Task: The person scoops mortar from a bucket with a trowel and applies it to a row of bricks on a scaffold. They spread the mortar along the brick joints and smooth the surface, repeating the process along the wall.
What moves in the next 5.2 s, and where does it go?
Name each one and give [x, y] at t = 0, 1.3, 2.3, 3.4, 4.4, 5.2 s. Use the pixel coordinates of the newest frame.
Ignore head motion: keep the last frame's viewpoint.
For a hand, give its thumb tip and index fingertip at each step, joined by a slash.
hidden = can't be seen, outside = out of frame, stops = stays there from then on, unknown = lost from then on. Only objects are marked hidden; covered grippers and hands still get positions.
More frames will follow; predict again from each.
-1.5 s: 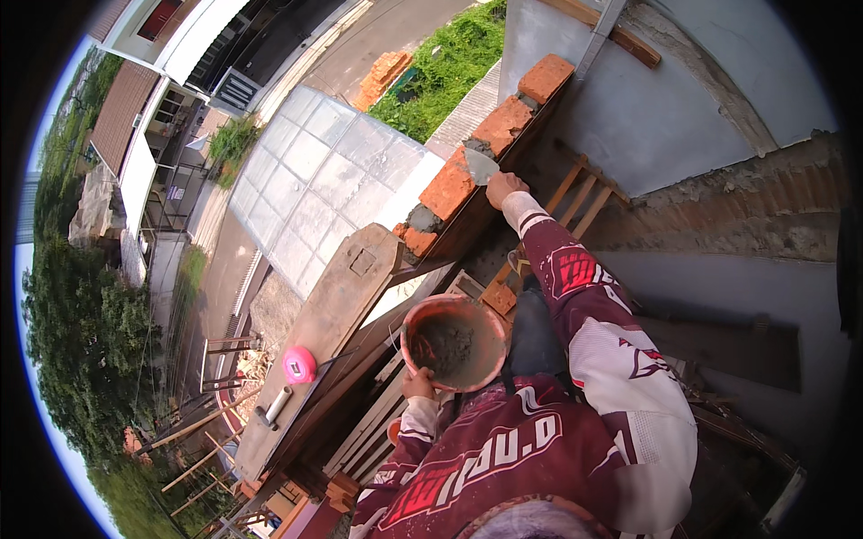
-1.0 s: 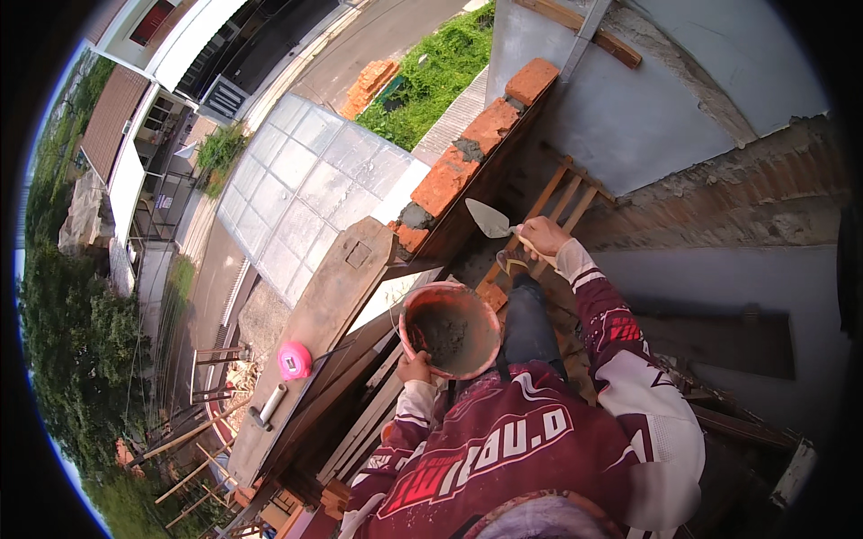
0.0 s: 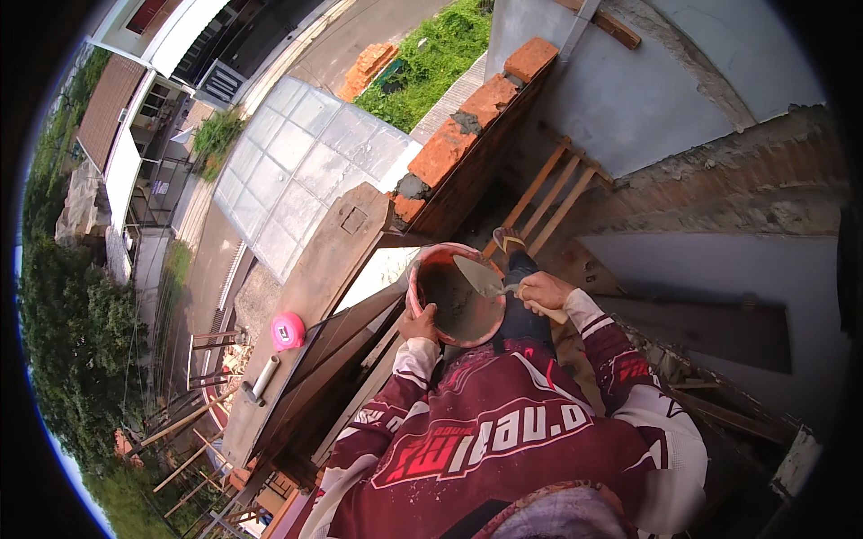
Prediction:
orange plastic mortar bucket: [456, 295] [461, 218] [463, 207] [459, 224] [466, 230] [449, 252]
wooden-handled steel trowel: [498, 286] [472, 225] hidden [475, 216] [481, 194] [471, 263]
left hand: [430, 304]/[424, 302] [400, 186]/[401, 195] [438, 196]/[440, 184] [405, 204]/[404, 178] [426, 211]/[427, 187] [385, 253]/[390, 235]
right hand: [521, 294]/[517, 299] [497, 224]/[503, 223] [488, 228]/[494, 219] [487, 246]/[495, 229] [497, 232]/[503, 219] [487, 295]/[487, 290]

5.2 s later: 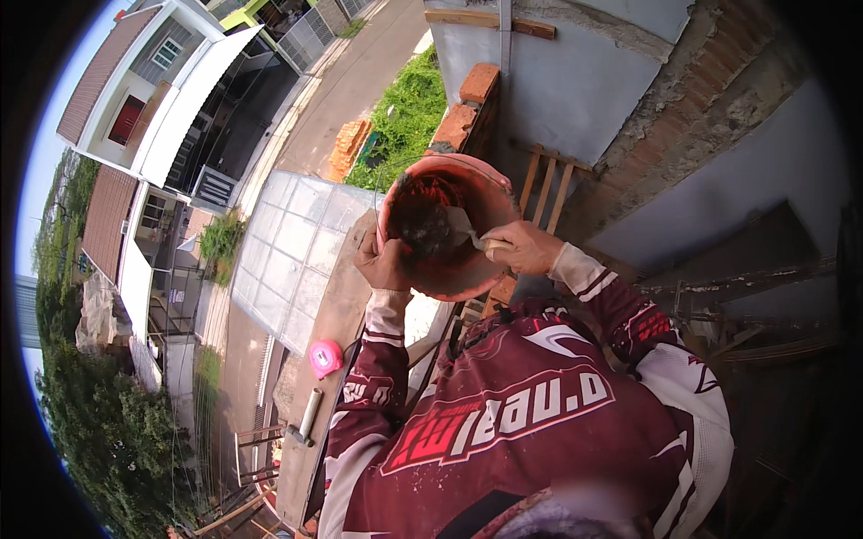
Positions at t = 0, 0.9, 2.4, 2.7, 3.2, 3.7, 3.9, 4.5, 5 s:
wooden-handled steel trowel: [471, 234] [474, 263] [479, 264] [474, 223] [490, 250] [481, 227] [503, 208] [470, 269] [488, 231]
left hand: [396, 240]/[397, 224] [411, 227]/[413, 224] [427, 240]/[425, 249] [407, 240]/[407, 249] [427, 235]/[426, 244] [411, 237]/[414, 237] [427, 237]/[425, 245] [415, 245]/[416, 239] [418, 236]/[417, 230]
right hand: [492, 256]/[493, 255] [488, 265]/[490, 277] [488, 263]/[497, 271] [515, 238]/[514, 228] [500, 256]/[508, 257] [511, 240]/[507, 228] [530, 234]/[534, 223] [482, 271]/[487, 275] [511, 245]/[508, 232]

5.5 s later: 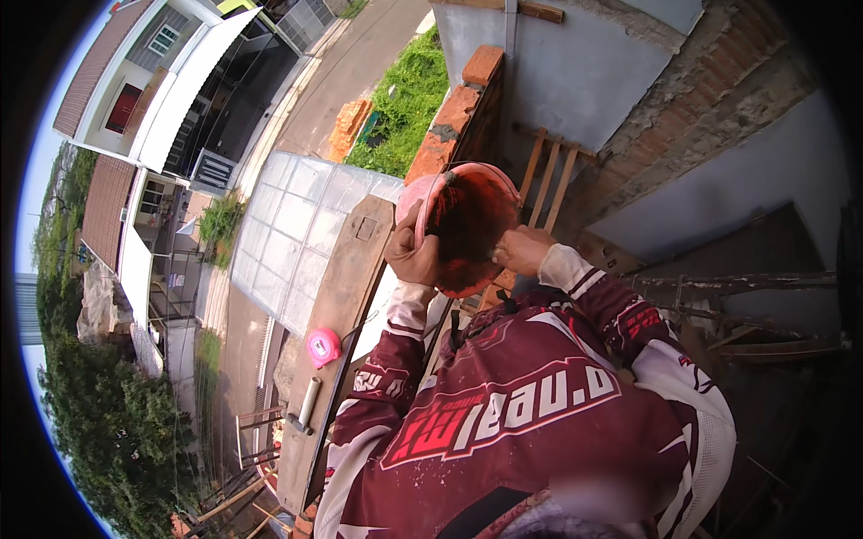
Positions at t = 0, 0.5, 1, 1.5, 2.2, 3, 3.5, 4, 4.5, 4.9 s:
orange plastic mortar bucket: [460, 226] [469, 225] [466, 217] [469, 225] [476, 236] [492, 262] [490, 259] [490, 254] [488, 256] [481, 240]
wooden-handled steel trowel: [489, 252] [480, 255] [517, 214] [481, 257] [509, 211] [490, 81] [495, 93] [492, 85] [478, 98] [490, 132]
left hand: [426, 235]/[418, 249] [425, 236]/[417, 213] [442, 228]/[437, 239] [427, 238]/[421, 211] [441, 242]/[439, 236] [467, 279]/[458, 272] [463, 275]/[457, 270] [464, 270]/[455, 261] [461, 271]/[457, 266] [458, 254]/[458, 258]
right hand: [499, 255]/[508, 256] [504, 261]/[507, 271] [532, 237]/[541, 229] [490, 261]/[496, 265] [530, 219]/[532, 228] [498, 86]/[504, 88] [495, 107]/[502, 108] [495, 102]/[500, 100] [483, 107]/[485, 115] [506, 141]/[512, 152]

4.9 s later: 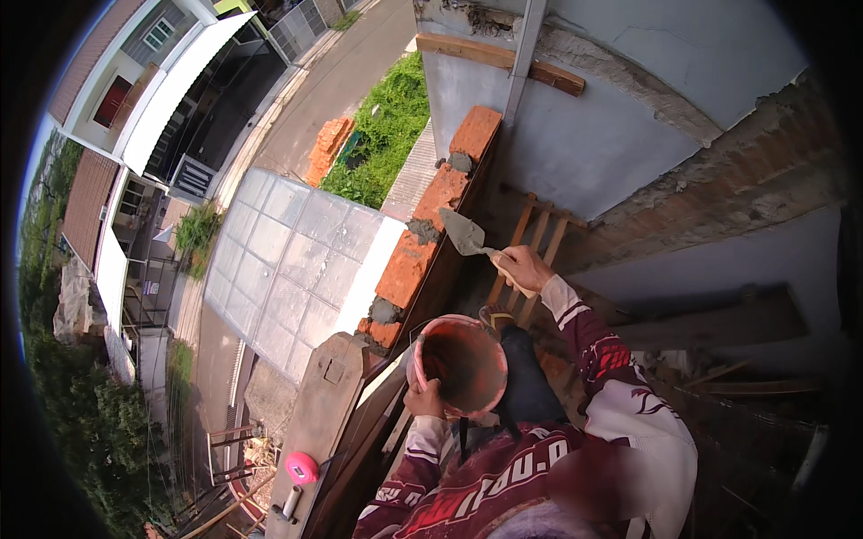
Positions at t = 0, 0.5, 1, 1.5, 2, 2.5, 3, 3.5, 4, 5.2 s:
orange plastic mortar bucket: [458, 365] [456, 355] [424, 373] [432, 386] [431, 377] [430, 388] [428, 372] [431, 382] [435, 382] [428, 372]
wooden-handled steel trowel: [477, 244] [490, 341] [450, 361] [462, 382] [458, 391] [450, 400] [460, 387] [470, 388] [443, 412] [447, 406]
left hand: [434, 380]/[433, 384] [425, 368]/[419, 348] [368, 386]/[365, 363] [399, 400]/[397, 409] [378, 395]/[375, 376] [402, 406]/[404, 413] [373, 393]/[364, 368] [400, 399]/[404, 398] [387, 396]/[377, 371] [378, 391]/[367, 365]
right hand: [496, 259]/[501, 269] [491, 365]/[493, 353] [473, 387]/[465, 367] [478, 392]/[481, 381] [482, 406]/[482, 393] [463, 421]/[468, 410] [490, 413]/[481, 399] [484, 404]/[485, 389] [466, 428]/[468, 424] [484, 426]/[470, 414]

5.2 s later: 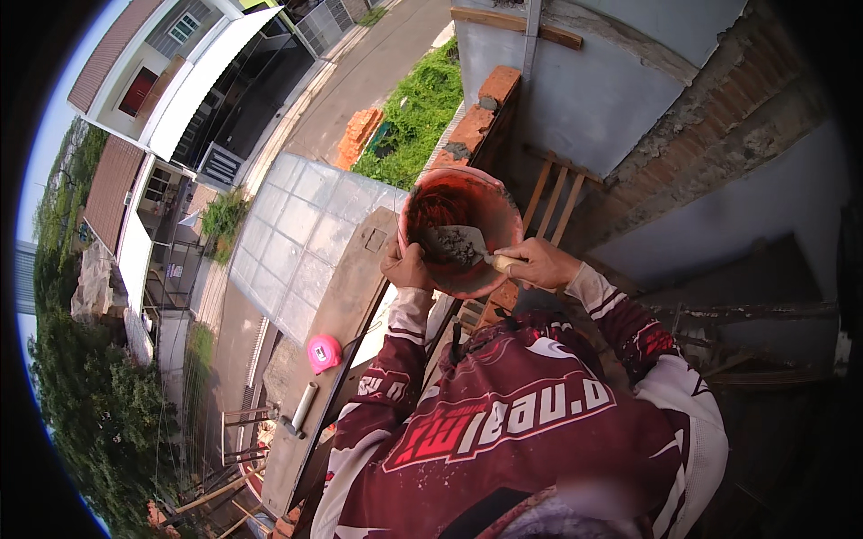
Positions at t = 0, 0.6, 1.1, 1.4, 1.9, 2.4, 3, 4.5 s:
orange plastic mortar bucket: [461, 232] [461, 228] [467, 249] [479, 251] [485, 318] [486, 337] [471, 326] [468, 336]
wooden-handled steel trowel: [477, 252] [503, 251] [477, 283] [497, 248] [519, 127] [514, 75] stops
left hand: [415, 247]/[407, 225] [444, 240]/[443, 224] [447, 252]/[442, 230] [443, 247]/[442, 245] [458, 290]/[455, 293] [469, 284]/[469, 285] [461, 265]/[459, 265] [463, 285]/[459, 283]
right hand: [512, 270]/[498, 266] [516, 270]/[517, 263] [484, 287]/[486, 294] [524, 261]/[512, 260] [532, 138]/[532, 142] [525, 77]/[521, 85] [517, 81]/[516, 90] [502, 85]/[506, 87]

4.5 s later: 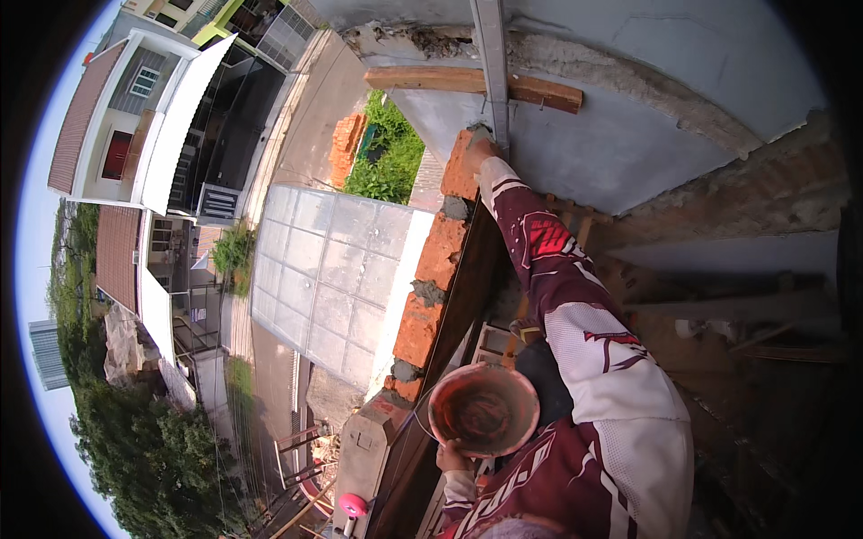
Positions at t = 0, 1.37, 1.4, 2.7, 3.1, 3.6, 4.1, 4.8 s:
orange plastic mortar bucket: [483, 411] [490, 409] [487, 410] [503, 347] [653, 490] [608, 506] stops
wooden-handled steel trowel: [477, 136] [481, 254] [482, 256] [556, 461] [537, 485] [559, 450] [552, 444] [545, 446]
left hand: [458, 441]/[454, 435] [462, 457]/[457, 451] [461, 460]/[456, 453] [507, 435]/[514, 405] outside/[635, 537] [459, 445]/[458, 432] [429, 427]/[425, 424] [424, 415]/[422, 418]
right hand: [471, 155]/[477, 151] [488, 249]/[485, 256] [483, 250]/[480, 258] [548, 468]/[547, 468] [535, 479]/[536, 480] [545, 461]/[552, 462] [545, 451]/[553, 452] [536, 454]/[545, 454]

